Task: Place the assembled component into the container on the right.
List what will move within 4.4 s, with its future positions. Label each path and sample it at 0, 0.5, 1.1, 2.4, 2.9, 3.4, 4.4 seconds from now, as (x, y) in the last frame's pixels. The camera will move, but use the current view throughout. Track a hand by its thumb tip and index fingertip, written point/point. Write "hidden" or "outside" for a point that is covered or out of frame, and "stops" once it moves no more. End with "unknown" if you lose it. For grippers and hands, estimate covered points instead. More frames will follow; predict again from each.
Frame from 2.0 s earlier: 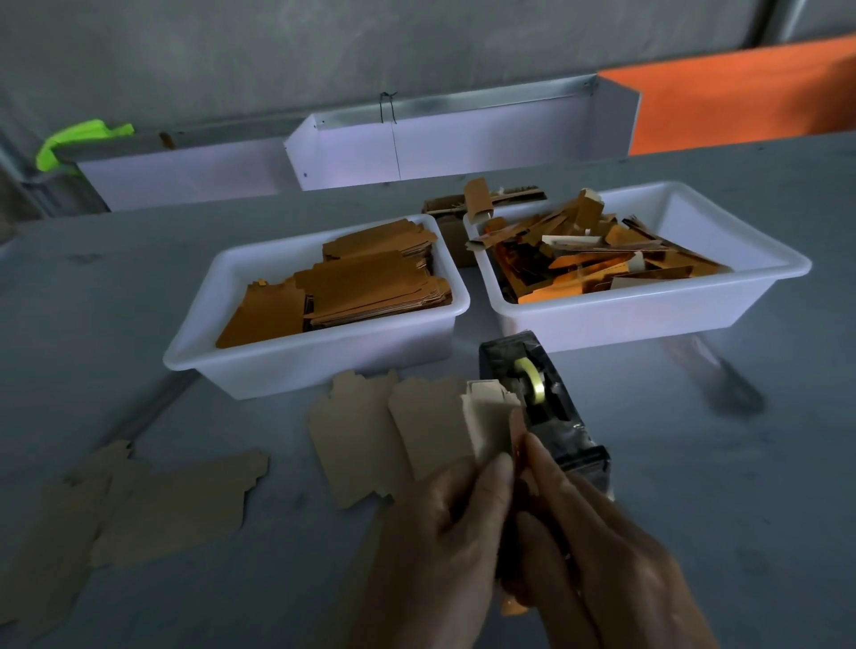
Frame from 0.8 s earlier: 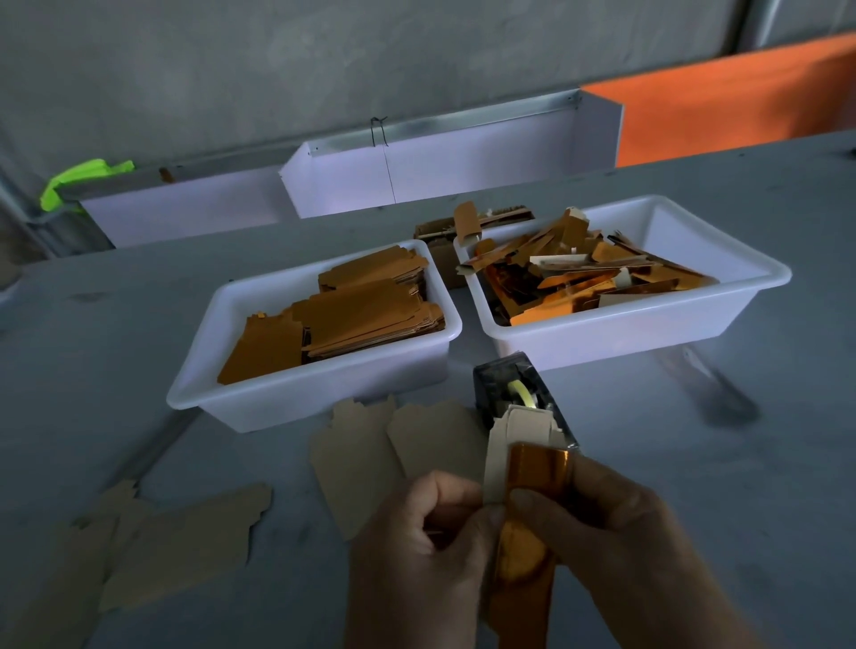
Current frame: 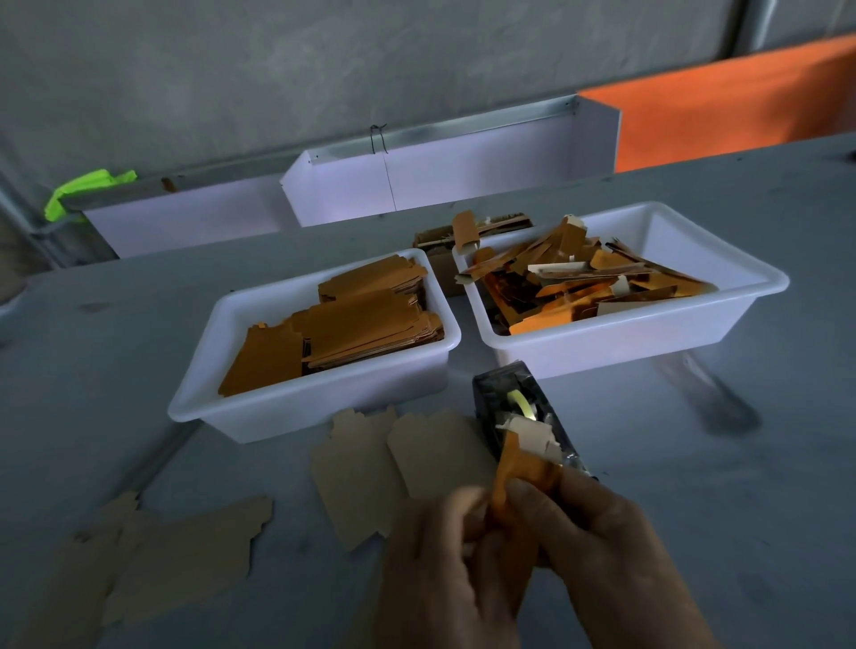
copper foil cardboard carton: (519, 515) (489, 545) (542, 520) (567, 516) (560, 518) (556, 536) (555, 557)
left hand: (499, 515)/(522, 504) (487, 526)/(473, 554) (528, 500)/(523, 524) (548, 482)/(555, 499) (548, 499)/(554, 505) (552, 510)/(559, 517) (540, 522)/(564, 547)
right hand: (499, 489)/(484, 483) (573, 454)/(557, 449) (552, 474)/(549, 486) (573, 512)/(581, 526) (619, 573)/(585, 550) (554, 540)/(551, 425) (550, 551)/(549, 488)

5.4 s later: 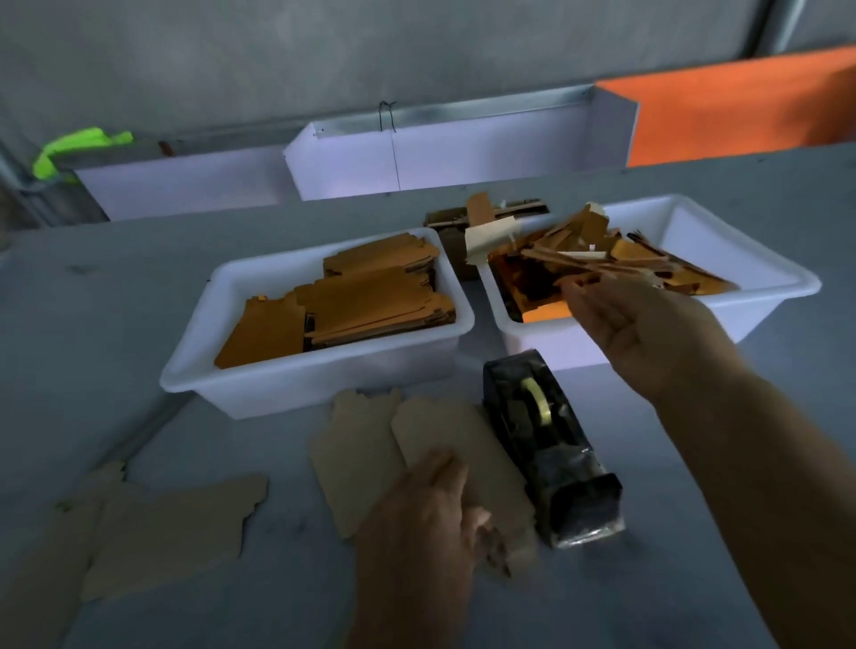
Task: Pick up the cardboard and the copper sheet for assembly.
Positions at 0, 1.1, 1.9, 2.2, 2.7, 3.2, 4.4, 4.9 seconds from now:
copper foil cardboard carton: (461, 468) (530, 510) (530, 540) (572, 579) (570, 589) (574, 591) (572, 516) (576, 512)
left hand: (507, 482)/(480, 411) (525, 559)/(439, 447) (546, 497)/(561, 544) (573, 566)/(600, 559) (544, 547)/(556, 530) (540, 603)/(554, 606) (544, 494)/(559, 506) (555, 493)/(561, 507)
right hand: (597, 279)/(594, 271) (575, 535)/(574, 530) (569, 575)/(532, 503) (572, 598)/(541, 523) (561, 564)/(539, 512) (530, 561)/(522, 533) (578, 457)/(566, 473) (583, 505)/(590, 529)

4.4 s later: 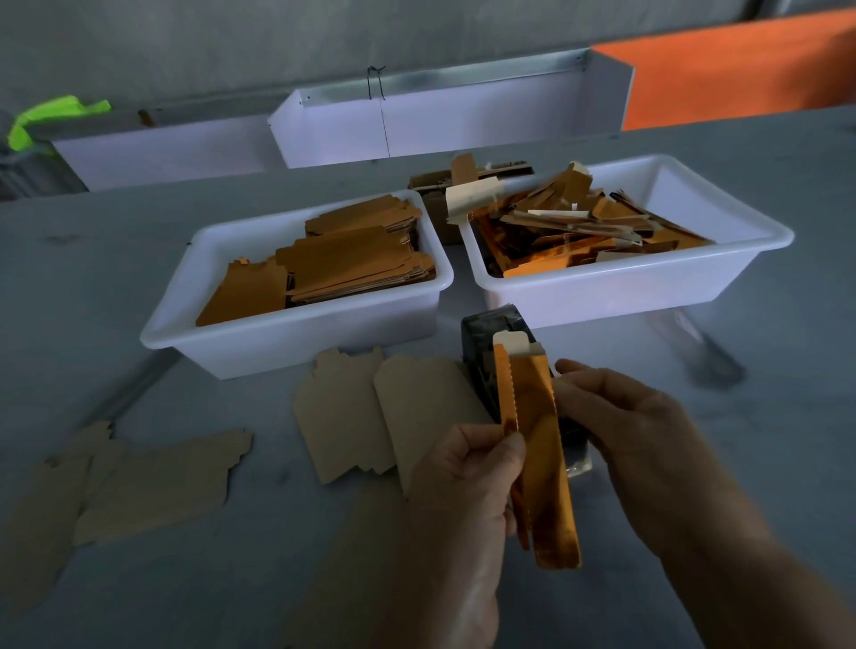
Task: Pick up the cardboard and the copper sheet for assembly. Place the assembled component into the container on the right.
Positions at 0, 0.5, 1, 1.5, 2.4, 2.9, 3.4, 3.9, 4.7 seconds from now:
copper foil cardboard carton: (538, 450) (539, 444) (550, 442) (555, 463) (565, 430) (538, 349) (576, 218) stops
left hand: (514, 433)/(527, 444) (523, 431)/(528, 443) (535, 422)/(541, 427) (555, 443)/(563, 450) (541, 451)/(558, 463) (459, 414)/(421, 399) (424, 438)/(392, 429) (412, 433)/(396, 441) (403, 398)/(397, 425)
right hand: (546, 396)/(534, 412) (552, 445)/(556, 464) (602, 437)/(600, 451) (553, 469)/(527, 415) (528, 454)/(560, 368) (537, 327)/(530, 335) (546, 348)/(530, 332) (483, 443)/(468, 434) (500, 403)/(513, 364)

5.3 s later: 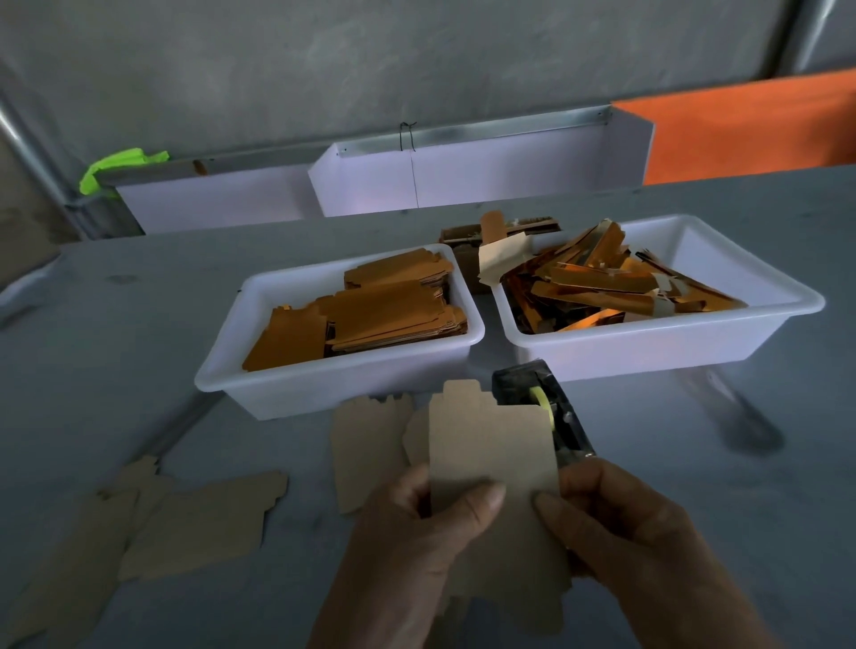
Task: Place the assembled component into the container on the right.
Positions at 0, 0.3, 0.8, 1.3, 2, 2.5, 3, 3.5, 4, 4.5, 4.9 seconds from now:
copper foil cardboard carton: (498, 502) (499, 507) (506, 505) (548, 556) (569, 550) (561, 606) (539, 529) (566, 513) (564, 512) (582, 514) (581, 515)
left hand: (504, 501)/(504, 462) (517, 501)/(513, 466) (526, 462)/(542, 501) (561, 550)/(573, 539) (484, 533)/(486, 530) (563, 619)/(545, 630) (520, 506)/(531, 520) (543, 490)/(564, 508) (542, 489)/(562, 504) (564, 474)/(572, 484) (564, 468)/(573, 477)
right hand: (526, 510)/(536, 517) (530, 518)/(526, 518) (517, 510)/(524, 491) (550, 554)/(523, 503) (532, 532)/(535, 507) (523, 577)/(534, 552) (586, 461)/(582, 466) (570, 471)/(564, 486) (591, 492)/(595, 512) (581, 506)/(583, 524) (591, 496)/(598, 516)

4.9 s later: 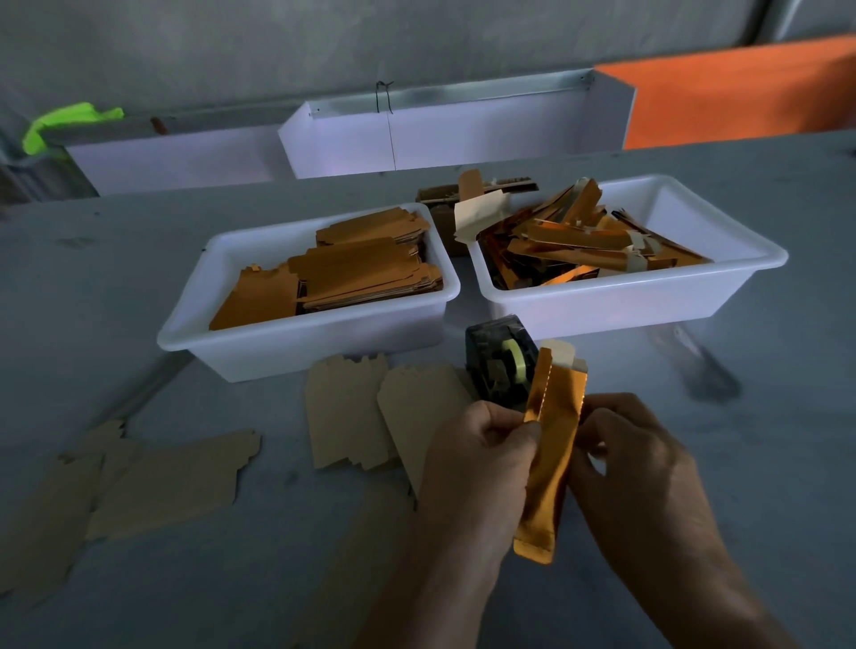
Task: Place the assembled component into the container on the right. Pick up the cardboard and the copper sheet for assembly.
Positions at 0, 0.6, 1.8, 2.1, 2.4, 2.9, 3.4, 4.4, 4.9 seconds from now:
copper foil cardboard carton: (550, 452) (547, 459) (556, 485) (568, 469) (550, 478) (573, 240) stops
copper foil cardboard carton: (423, 408) (423, 408) (423, 408) (423, 408) (423, 408) (439, 426) (436, 422) (465, 460) (487, 477)
left hand: (536, 412)/(544, 420) (541, 435)/(547, 438) (544, 456)/(572, 473) (544, 476)/(549, 434) (556, 446)/(520, 432) (467, 502)/(455, 444) (433, 467)/(433, 476) (480, 454)/(467, 416) (499, 471)/(495, 438)
right hand: (561, 441)/(568, 459) (601, 486)/(577, 476) (549, 474)/(548, 418) (533, 471)/(576, 401) (543, 483)/(542, 469) (583, 247)/(584, 232) (512, 440)/(490, 458) (505, 517)/(512, 522) (504, 498)/(524, 480)

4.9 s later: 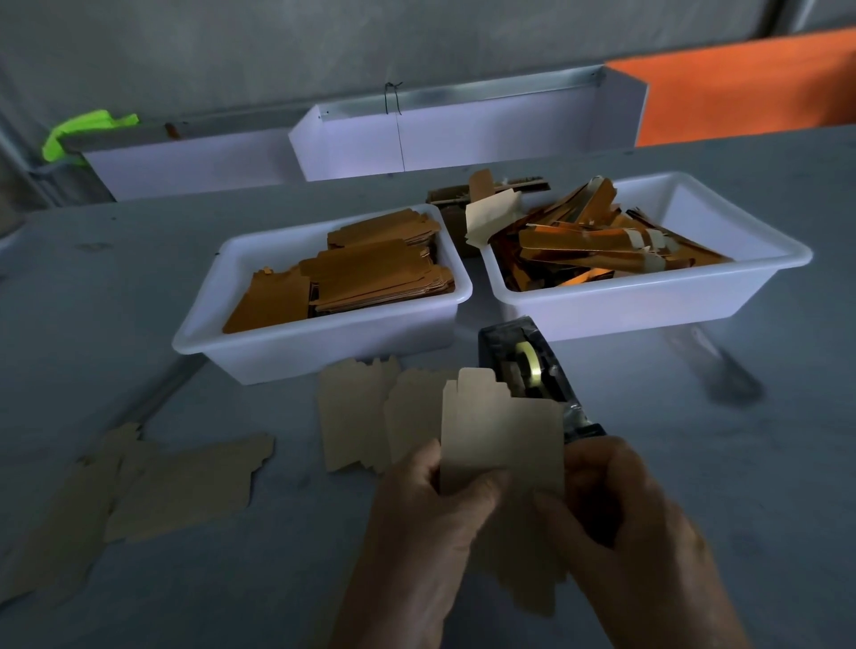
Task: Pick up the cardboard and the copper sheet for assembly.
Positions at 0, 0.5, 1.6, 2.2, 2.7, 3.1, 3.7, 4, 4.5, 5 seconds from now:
copper foil cardboard carton: (504, 484) (510, 495) (563, 506) (533, 520) (545, 454) (536, 454) (567, 476) (577, 477) (577, 473) (575, 498)
left hand: (516, 477)/(511, 443) (524, 471)/(546, 487) (515, 496)/(511, 503) (532, 487)/(530, 510) (522, 434)/(545, 447) (514, 439)/(533, 455) (542, 454)/(559, 470) (552, 449)/(564, 464) (558, 444)/(567, 453) (570, 468)/(582, 478)
right hand: (521, 505)/(542, 487) (512, 500)/(515, 473) (527, 484)/(518, 479) (560, 459)/(545, 450) (555, 417)/(550, 426) (579, 410)/(562, 420) (578, 465)/(584, 481) (574, 474)/(575, 488) (636, 461)/(637, 464) (588, 497)/(556, 429)

